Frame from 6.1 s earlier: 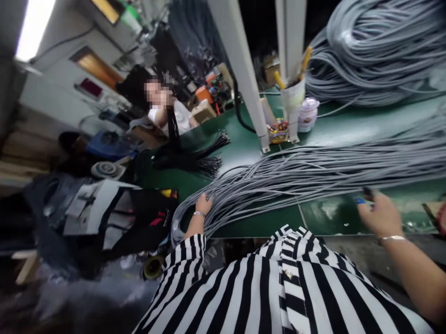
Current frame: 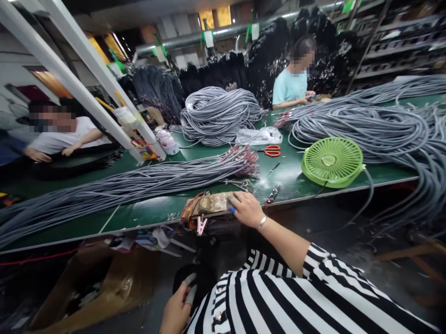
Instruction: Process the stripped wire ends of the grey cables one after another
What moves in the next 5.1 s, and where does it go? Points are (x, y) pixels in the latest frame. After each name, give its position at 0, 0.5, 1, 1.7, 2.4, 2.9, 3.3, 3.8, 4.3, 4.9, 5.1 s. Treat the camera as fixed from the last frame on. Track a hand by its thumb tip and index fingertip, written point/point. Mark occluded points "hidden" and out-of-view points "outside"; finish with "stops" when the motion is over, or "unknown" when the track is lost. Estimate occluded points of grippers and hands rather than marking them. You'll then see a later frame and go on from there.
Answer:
grey cable with stripped ends: hidden hidden hidden (108, 260) (71, 305) (66, 302) (83, 265) (78, 270) (74, 275) (79, 265) (80, 264)
left hand: (190, 293)/(198, 275) (151, 198)/(150, 189) (153, 190)/(152, 192) (243, 272)/(242, 275) (187, 298)/(191, 298) (185, 291)/(193, 296) (189, 275)/(193, 272) (196, 272)/(199, 270) (179, 261)/(181, 258) (187, 245)/(188, 244) (190, 245)/(191, 244)

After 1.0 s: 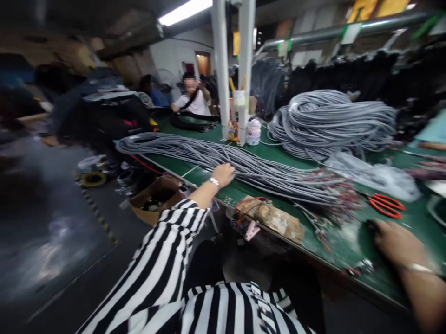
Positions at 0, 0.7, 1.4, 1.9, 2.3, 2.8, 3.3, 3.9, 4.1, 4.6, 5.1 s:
grey cable with stripped ends: hidden (196, 214) (162, 220) (163, 218) (177, 200) (174, 201) (172, 203) (176, 198) stops
left hand: (233, 172)/(230, 171) outside (219, 288)/(218, 287) (224, 284)/(223, 291) (231, 272)/(232, 269) (237, 275)/(238, 273) (229, 251)/(229, 248) (241, 242)/(239, 240) (242, 244)/(241, 242) (243, 246)/(241, 244) (243, 251)/(241, 249)

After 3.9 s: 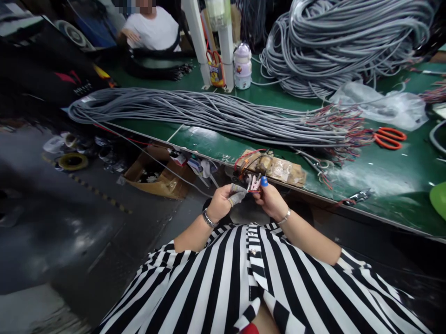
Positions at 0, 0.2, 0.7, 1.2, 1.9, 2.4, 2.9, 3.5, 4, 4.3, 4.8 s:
grey cable with stripped ends: (164, 164) (164, 163) (164, 165) (168, 165) (166, 175) (173, 170) (168, 163) (170, 160) (175, 162) (174, 174) (166, 168)
left hand: (247, 196)/(244, 194) (249, 197)/(246, 195) (250, 199)/(247, 197) (250, 203)/(247, 201) (242, 220)/(240, 217) (250, 224)/(247, 222) (245, 199)/(242, 197) (252, 198)/(249, 197) (250, 209)/(247, 208) (247, 221)/(245, 218) (243, 224)/(244, 224)
right hand: (262, 177)/(256, 188) (260, 176)/(254, 185) (258, 175)/(253, 183) (265, 175)/(253, 185) (261, 195)/(256, 204) (251, 204)/(257, 211) (258, 179)/(256, 189) (261, 173)/(253, 183) (271, 178)/(257, 191) (262, 198)/(256, 211) (258, 199)/(262, 207)

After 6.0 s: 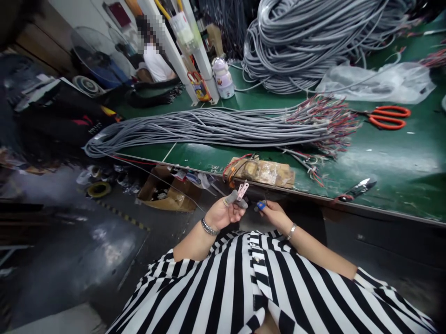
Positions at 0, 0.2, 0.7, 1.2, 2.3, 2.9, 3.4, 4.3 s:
grey cable with stripped ends: hidden hidden hidden hidden (186, 171) (191, 168) (192, 167) (190, 163)
left hand: (238, 188)/(245, 206) (239, 190)/(243, 205) (232, 184)/(235, 197) (244, 143)/(247, 133) (220, 241)/(228, 239) (224, 239)/(232, 236) (226, 236)/(234, 235) (243, 205)/(234, 203)
right hand: (257, 203)/(261, 214) (256, 202)/(260, 213) (256, 203)/(260, 214) (257, 207)/(260, 216) (243, 204)/(244, 214) (237, 200)/(236, 205) (235, 200)/(239, 206) (254, 190)/(252, 201)

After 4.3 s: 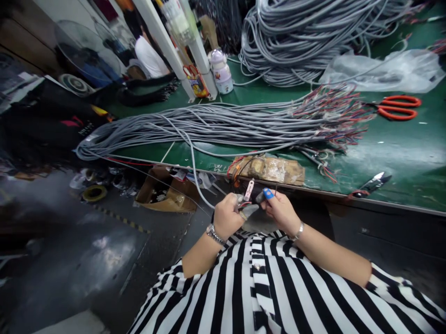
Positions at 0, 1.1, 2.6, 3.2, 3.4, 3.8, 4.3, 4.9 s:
grey cable with stripped ends: (193, 162) (189, 161) (185, 173) (181, 172) (183, 171) (182, 169) (173, 173) (178, 174)
left hand: (253, 206)/(243, 204) (242, 199)/(238, 206) (233, 229)/(233, 226) (227, 232)/(228, 232) (224, 236)/(226, 235) (207, 224)/(213, 221) (226, 251)/(229, 247) (237, 232)/(235, 230)
right hand: (264, 189)/(261, 201) (254, 190)/(257, 200) (244, 226)/(257, 235) (235, 235)/(227, 217) (239, 228)/(237, 232) (247, 230)/(241, 212) (231, 241)/(235, 245) (255, 210)/(266, 222)

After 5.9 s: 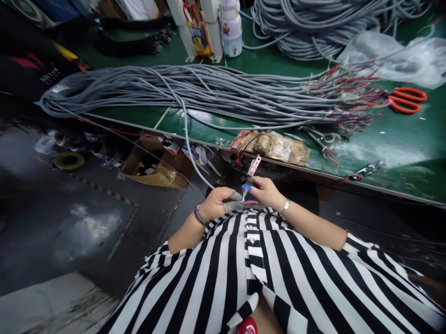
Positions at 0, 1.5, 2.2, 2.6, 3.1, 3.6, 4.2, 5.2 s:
grey cable with stripped ends: (187, 137) (178, 128) (181, 124) (182, 125) (185, 129) (185, 133) (181, 130) (184, 137)
left hand: (243, 207)/(242, 204) (244, 178)/(244, 177) (249, 178)/(248, 179) (249, 181)/(248, 184) (249, 199)/(247, 200) (249, 200)/(245, 200) (245, 181)/(243, 179) (238, 199)/(239, 195)
right hand: (244, 187)/(251, 193) (261, 155)/(256, 169) (258, 152)/(260, 168) (261, 154)/(254, 169) (268, 162)/(263, 179) (246, 194)/(256, 196) (259, 155)/(256, 169) (269, 161)/(260, 177)

